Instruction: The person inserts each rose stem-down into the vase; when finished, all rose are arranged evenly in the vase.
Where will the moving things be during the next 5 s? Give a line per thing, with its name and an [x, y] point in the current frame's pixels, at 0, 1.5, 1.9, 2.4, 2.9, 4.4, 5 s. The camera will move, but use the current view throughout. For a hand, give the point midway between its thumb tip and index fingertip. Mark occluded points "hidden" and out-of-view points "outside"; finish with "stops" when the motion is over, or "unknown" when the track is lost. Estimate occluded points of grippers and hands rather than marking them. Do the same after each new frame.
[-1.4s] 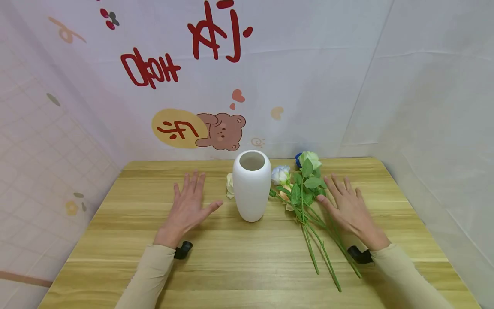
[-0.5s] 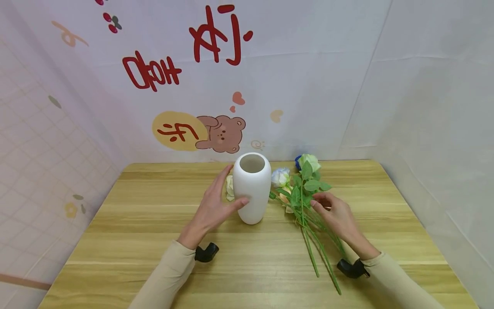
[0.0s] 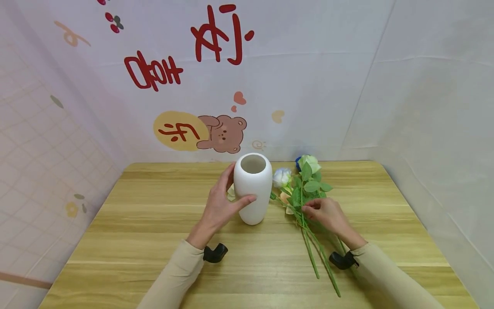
pale green rose: [306, 185] [337, 146] [341, 132] [336, 103] [333, 75] [279, 103] [272, 109]
right hand: [304, 210] [327, 179] [332, 166] [321, 143] [313, 116] [269, 134] [263, 144]

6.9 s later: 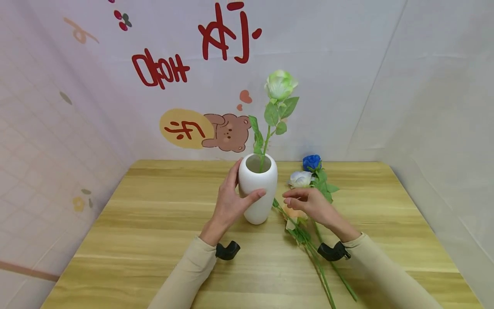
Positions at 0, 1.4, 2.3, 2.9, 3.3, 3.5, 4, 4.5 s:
cream yellow rose: [278, 207] [280, 202] [297, 165] [327, 142] [332, 90] [330, 71] [315, 50] [286, 61]
right hand: [285, 200] [284, 208] [305, 190] [324, 169] [321, 132] [314, 120] [298, 94] [273, 104]

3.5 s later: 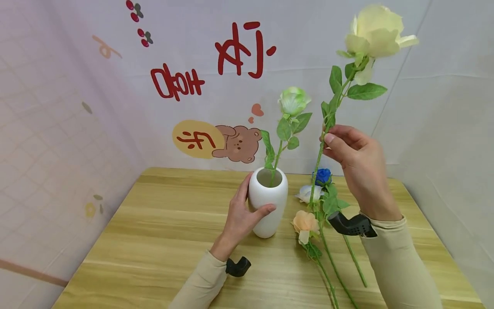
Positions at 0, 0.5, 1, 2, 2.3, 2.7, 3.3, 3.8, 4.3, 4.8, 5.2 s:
cream yellow rose: [345, 90] [331, 70] [301, 79] [278, 120] [276, 123] [263, 128] [259, 162] stops
right hand: [327, 135] [312, 110] [286, 119] [277, 155] [275, 161] [274, 168] [282, 174] [305, 189] [317, 210] [321, 245] [322, 259]

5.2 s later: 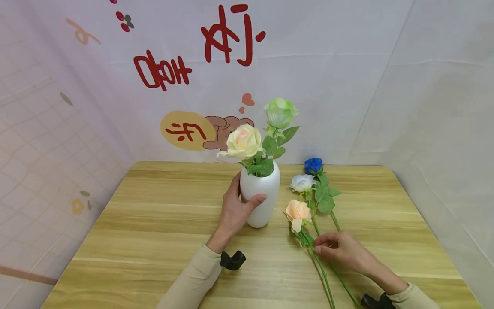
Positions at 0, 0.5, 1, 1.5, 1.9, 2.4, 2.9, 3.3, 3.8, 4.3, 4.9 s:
peach rose: [304, 236] [305, 238] [309, 229] [313, 208] [321, 185] [321, 160] [335, 130] [337, 108] [338, 86] [319, 93] [311, 105]
right hand: [315, 250] [313, 260] [316, 247] [322, 222] [328, 203] [326, 181] [333, 152] [330, 134] [328, 113] [310, 116] [299, 128]

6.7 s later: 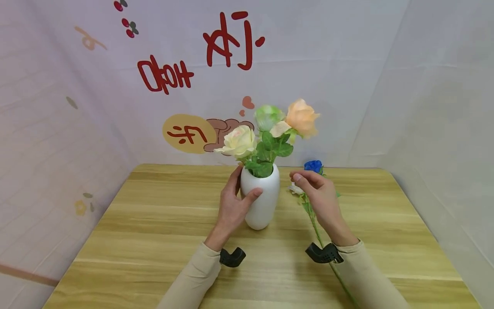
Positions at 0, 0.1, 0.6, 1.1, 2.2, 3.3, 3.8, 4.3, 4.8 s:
white and pale blue rose: [310, 212] [310, 212] [310, 212] [310, 212] [318, 191] [353, 127] [363, 105] [381, 85] [383, 81]
right hand: [294, 175] [302, 178] [318, 204] [318, 225] [321, 207] [342, 155] [346, 132] [356, 107] [355, 102]

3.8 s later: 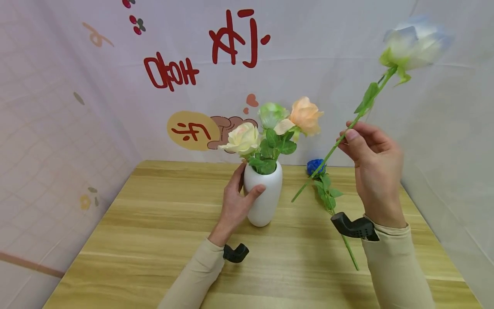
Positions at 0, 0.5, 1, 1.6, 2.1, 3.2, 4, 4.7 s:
white and pale blue rose: [367, 103] [386, 84] [388, 80] [346, 94] [332, 106] [322, 126] [313, 135] [311, 139]
right hand: [350, 130] [361, 106] [359, 100] [324, 116] [308, 131] [289, 155] [280, 165] [286, 171]

